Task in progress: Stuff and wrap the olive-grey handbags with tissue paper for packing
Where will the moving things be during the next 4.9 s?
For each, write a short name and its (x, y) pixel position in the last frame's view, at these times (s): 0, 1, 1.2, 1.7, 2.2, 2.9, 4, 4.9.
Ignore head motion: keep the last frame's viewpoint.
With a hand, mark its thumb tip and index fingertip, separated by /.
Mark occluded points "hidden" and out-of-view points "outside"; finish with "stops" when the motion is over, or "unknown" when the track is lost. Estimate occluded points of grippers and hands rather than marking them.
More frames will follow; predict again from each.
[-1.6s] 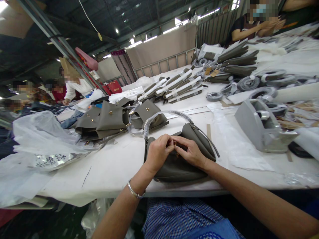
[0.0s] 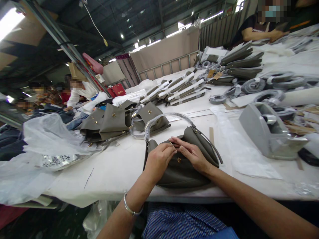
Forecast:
left hand: (175, 152)/(177, 152) (165, 143)/(164, 144) (164, 143)/(163, 141) (169, 150)/(170, 150) (170, 154)/(171, 152) (169, 156)/(170, 157) (171, 152)/(174, 146) (166, 150)/(170, 145)
right hand: (181, 149)/(172, 138) (175, 154)/(171, 140) (176, 152)/(172, 138) (176, 151)/(171, 138) (174, 156)/(170, 143) (175, 159)/(168, 147) (175, 155)/(172, 140) (174, 156)/(172, 140)

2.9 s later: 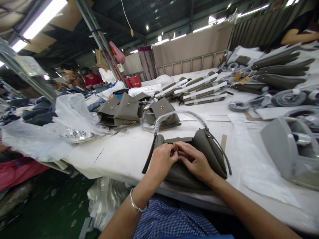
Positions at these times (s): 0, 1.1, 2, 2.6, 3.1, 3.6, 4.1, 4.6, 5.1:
left hand: (174, 153)/(176, 154) (178, 149)/(182, 144) (173, 146)/(178, 143) (182, 149)/(185, 147) (183, 146)/(186, 146) (183, 146)/(187, 144) (183, 146)/(186, 147) (184, 147)/(188, 146) (184, 149)/(187, 148)
right hand: (180, 156)/(176, 144) (182, 153)/(181, 138) (181, 154)/(181, 138) (188, 145)/(184, 142) stops

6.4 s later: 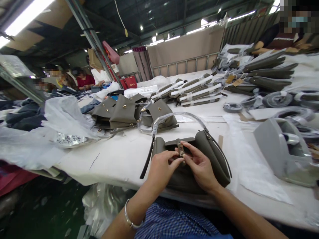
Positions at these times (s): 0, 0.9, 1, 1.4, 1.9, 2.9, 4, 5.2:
olive-grey handbag with gold clasp: (190, 165) (186, 163) (183, 155) (184, 156) (181, 137) (164, 187) (169, 172) (169, 172)
left hand: (182, 161)/(181, 157) (168, 176)/(171, 178) (160, 157)/(162, 151) (158, 139)/(152, 132) (122, 136)/(129, 129) (146, 162)/(120, 143) (129, 159)/(129, 155) (129, 159)/(127, 153)
right hand: (184, 156)/(184, 144) (185, 178)/(177, 168) (190, 171)/(185, 161) (201, 177)/(186, 165) (211, 156)/(214, 147) (135, 164)/(128, 162) (135, 160)/(135, 159) (133, 159)/(130, 160)

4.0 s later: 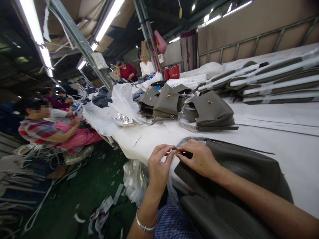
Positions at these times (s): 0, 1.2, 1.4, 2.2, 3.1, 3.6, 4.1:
left hand: (174, 152)/(174, 147) (173, 151)/(171, 144) (175, 149)/(173, 145) (172, 150)/(171, 150) (170, 154)/(171, 155) (172, 155)/(174, 157) (168, 152)/(168, 154)

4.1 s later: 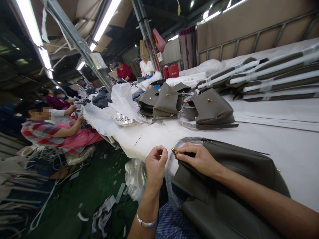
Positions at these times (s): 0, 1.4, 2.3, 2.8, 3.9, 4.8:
left hand: (167, 150)/(167, 153) (172, 151)/(172, 147) (171, 150)/(171, 147) (169, 153)/(167, 148) (172, 156)/(173, 150) (172, 157)/(171, 158)
right hand: (177, 156)/(174, 155) (178, 153)/(178, 154) (178, 153)/(179, 156) (174, 159)/(174, 158) (176, 159)/(180, 162) (176, 166)/(177, 169)

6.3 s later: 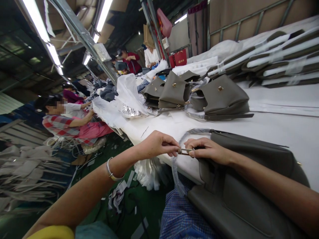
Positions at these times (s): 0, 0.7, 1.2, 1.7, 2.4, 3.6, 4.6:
olive-grey handbag with gold clasp: (246, 186) (246, 184) (247, 184) (248, 184) (248, 187) (253, 174) (253, 169)
left hand: (181, 150)/(183, 151) (185, 150)/(187, 150) (191, 153)/(191, 154) (185, 154)/(186, 153) (185, 157)/(187, 161) (182, 136)/(184, 133) (187, 136)/(187, 140)
right hand: (190, 154)/(195, 158) (195, 154)/(200, 158) (198, 158)/(201, 161) (193, 156)/(197, 159) (194, 161)/(199, 163) (190, 142)/(193, 145) (197, 140)/(190, 133)

